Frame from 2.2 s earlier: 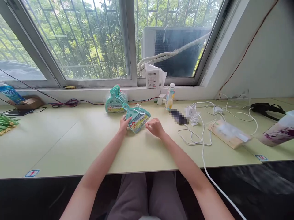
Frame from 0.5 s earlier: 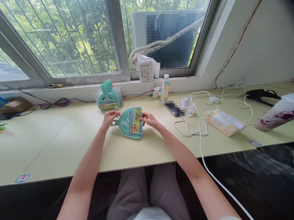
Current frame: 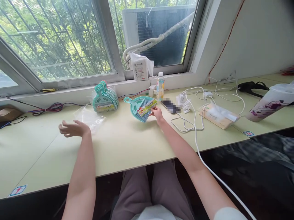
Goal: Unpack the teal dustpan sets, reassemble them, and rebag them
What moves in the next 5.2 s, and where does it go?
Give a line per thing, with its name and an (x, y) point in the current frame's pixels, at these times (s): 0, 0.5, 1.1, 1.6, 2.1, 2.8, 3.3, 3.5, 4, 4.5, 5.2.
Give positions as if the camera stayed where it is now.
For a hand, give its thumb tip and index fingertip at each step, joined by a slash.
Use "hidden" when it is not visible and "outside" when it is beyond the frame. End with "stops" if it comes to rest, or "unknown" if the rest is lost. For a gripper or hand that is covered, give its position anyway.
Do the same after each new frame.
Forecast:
teal dustpan: (142, 108) (134, 117) (133, 122) (131, 122) (141, 128) (141, 127) (141, 126) (140, 124) (140, 127) (139, 129) (136, 132)
teal hand brush: (141, 106) (132, 116) (131, 121) (129, 121) (139, 125) (139, 125) (138, 123) (137, 121) (137, 122) (137, 124) (133, 126)
colorful label card: (147, 108) (141, 117) (145, 114) (148, 108) (154, 107) stops
clear plastic bag: (90, 119) (86, 126) stops
left hand: (75, 121)/(69, 120) (127, 115)/(127, 115) (124, 114)/(126, 119) (121, 115)/(122, 120) (131, 118)/(133, 122) (132, 117)/(135, 121) (131, 116)/(135, 117) (131, 116)/(135, 118) (131, 118)/(133, 121) (131, 120)/(133, 123) (127, 125)/(129, 122)
right hand: (150, 108)/(151, 109) (143, 114)/(142, 115) (146, 113)/(143, 114) (149, 113)/(149, 111) (137, 117)/(137, 117) (137, 118)/(139, 119) (138, 117)/(139, 117) (137, 116)/(139, 116) (137, 118)/(140, 118) (137, 119)/(140, 119) (133, 120)/(137, 121)

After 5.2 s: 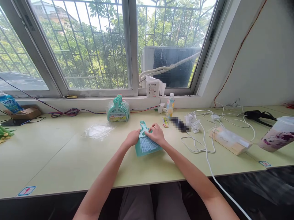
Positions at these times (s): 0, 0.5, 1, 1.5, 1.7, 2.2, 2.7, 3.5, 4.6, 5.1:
teal dustpan: (147, 144) (148, 141) (149, 142) (132, 141) (132, 142) (132, 140) (132, 140) (137, 138) (159, 142) (158, 142)
teal hand brush: (147, 138) (148, 137) (149, 136) (161, 137) (156, 140) (156, 139) (156, 139) (164, 143) (158, 142) (157, 142)
left hand: (139, 137)/(141, 133) (138, 135)/(139, 133) (139, 134)/(140, 134) (128, 131)/(129, 131) (125, 126)/(126, 128) (119, 122)/(122, 125) (126, 124)/(127, 127) (126, 131)/(125, 134) (142, 136)/(147, 129) (142, 138)/(147, 137)
right hand: (146, 132)/(149, 134) (145, 131)/(148, 130) (144, 133)/(147, 132) (158, 130)/(160, 130) (155, 131)/(156, 133) (165, 124)/(163, 125) (164, 128)/(158, 124) (161, 137)/(162, 137) (151, 136)/(152, 136) (151, 137)/(152, 137)

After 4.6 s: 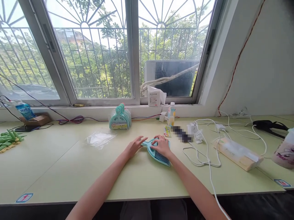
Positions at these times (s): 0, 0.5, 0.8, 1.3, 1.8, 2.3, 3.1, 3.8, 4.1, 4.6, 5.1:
teal dustpan: (159, 152) (158, 152) (158, 152) (151, 145) (134, 135) (142, 139) (144, 140) (145, 139) (151, 142) (143, 132) (144, 133)
teal hand brush: (158, 152) (157, 152) (157, 151) (150, 143) (134, 133) (141, 138) (141, 139) (143, 138) (148, 138) (141, 130) (143, 131)
colorful label card: (168, 131) (168, 131) (168, 131) (168, 131) (162, 138) (161, 135) (146, 141) (156, 137) (150, 145) (146, 136) (148, 136)
left hand: (142, 145)/(147, 138) (142, 147)/(147, 146) (143, 147)/(146, 148) (146, 141)/(146, 140) (126, 130)/(130, 131) (137, 137)/(138, 136) (142, 137)/(143, 136) (142, 139)/(142, 137) (147, 141)/(148, 139) (143, 138)/(140, 130) (143, 138)/(141, 132)
right hand: (151, 146)/(152, 146) (151, 146)/(152, 146) (151, 147)/(152, 147) (153, 133)/(154, 137) (158, 139)/(158, 139) (160, 133)/(160, 132) (147, 137)/(148, 131) (155, 131)/(157, 138) (146, 138)/(148, 143) (155, 134)/(156, 130) (149, 137)/(149, 136)

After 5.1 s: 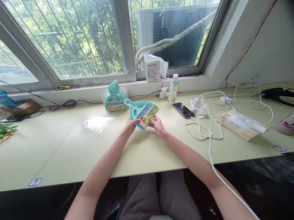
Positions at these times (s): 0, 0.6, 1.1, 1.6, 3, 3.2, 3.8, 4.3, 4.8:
teal dustpan: (143, 114) (145, 113) (149, 114) (149, 118) (142, 117) (145, 112) (149, 110) (146, 112) (149, 111)
teal hand brush: (141, 112) (143, 111) (147, 112) (147, 117) (140, 115) (143, 110) (148, 108) (145, 109) (147, 109)
colorful label card: (148, 117) (150, 116) (154, 117) (154, 117) (147, 120) (151, 114) (153, 115) stops
clear plastic bag: (99, 122) (99, 122) (121, 122) (127, 123) (128, 112) (131, 103) (144, 105) (141, 105) (144, 107)
left hand: (142, 119)/(139, 112) (129, 112)/(131, 109) (128, 124)/(133, 125) (131, 122)/(128, 120) (139, 117)/(139, 119) (130, 112)/(118, 109) (144, 117)/(146, 114) (140, 115)/(142, 111) (145, 119)/(137, 112)
right hand: (148, 117)/(149, 116) (148, 117)/(150, 116) (153, 117)/(154, 116) (154, 119)/(154, 118) (144, 118)/(147, 118) (149, 116)/(150, 116) (153, 115)/(154, 116) (149, 116)/(151, 116) (152, 115)/(153, 116)

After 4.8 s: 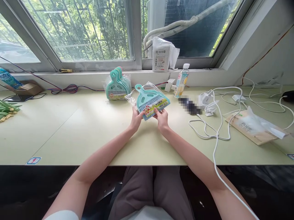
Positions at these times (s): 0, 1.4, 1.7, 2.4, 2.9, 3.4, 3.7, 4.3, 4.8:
left hand: (146, 110)/(139, 102) (147, 112)/(136, 99) (142, 105)/(146, 102) (145, 108)/(146, 103) (146, 111)/(145, 105) (145, 111)/(145, 103) (145, 115)/(144, 102) (144, 114)/(145, 104) (145, 113)/(145, 104)
right hand: (154, 107)/(156, 108) (156, 107)/(157, 104) (158, 105)/(160, 102) (156, 107)/(159, 104) (154, 107)/(157, 104) (155, 108)/(156, 105) (155, 108)/(157, 105) (156, 106)/(157, 105) (153, 110)/(155, 106)

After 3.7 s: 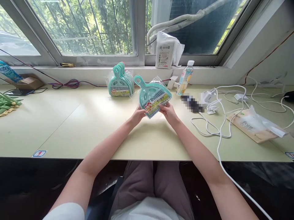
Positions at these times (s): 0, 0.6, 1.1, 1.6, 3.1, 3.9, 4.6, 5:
teal dustpan: (153, 98) (153, 98) (153, 99) (153, 99) (154, 98) (151, 98) (151, 104) (152, 104)
colorful label card: (157, 103) (156, 103) (157, 104) (157, 103) (157, 103) (153, 103) (153, 109) (152, 109)
clear plastic bag: (153, 98) (153, 98) (153, 99) (153, 99) (154, 98) (151, 99) (151, 104) (151, 104)
left hand: (149, 112)/(148, 99) (147, 111)/(148, 101) (148, 110)/(148, 101) (148, 110)/(148, 100) (149, 110)/(149, 101) (146, 109)/(145, 100) (145, 112)/(148, 108) (145, 111)/(147, 106)

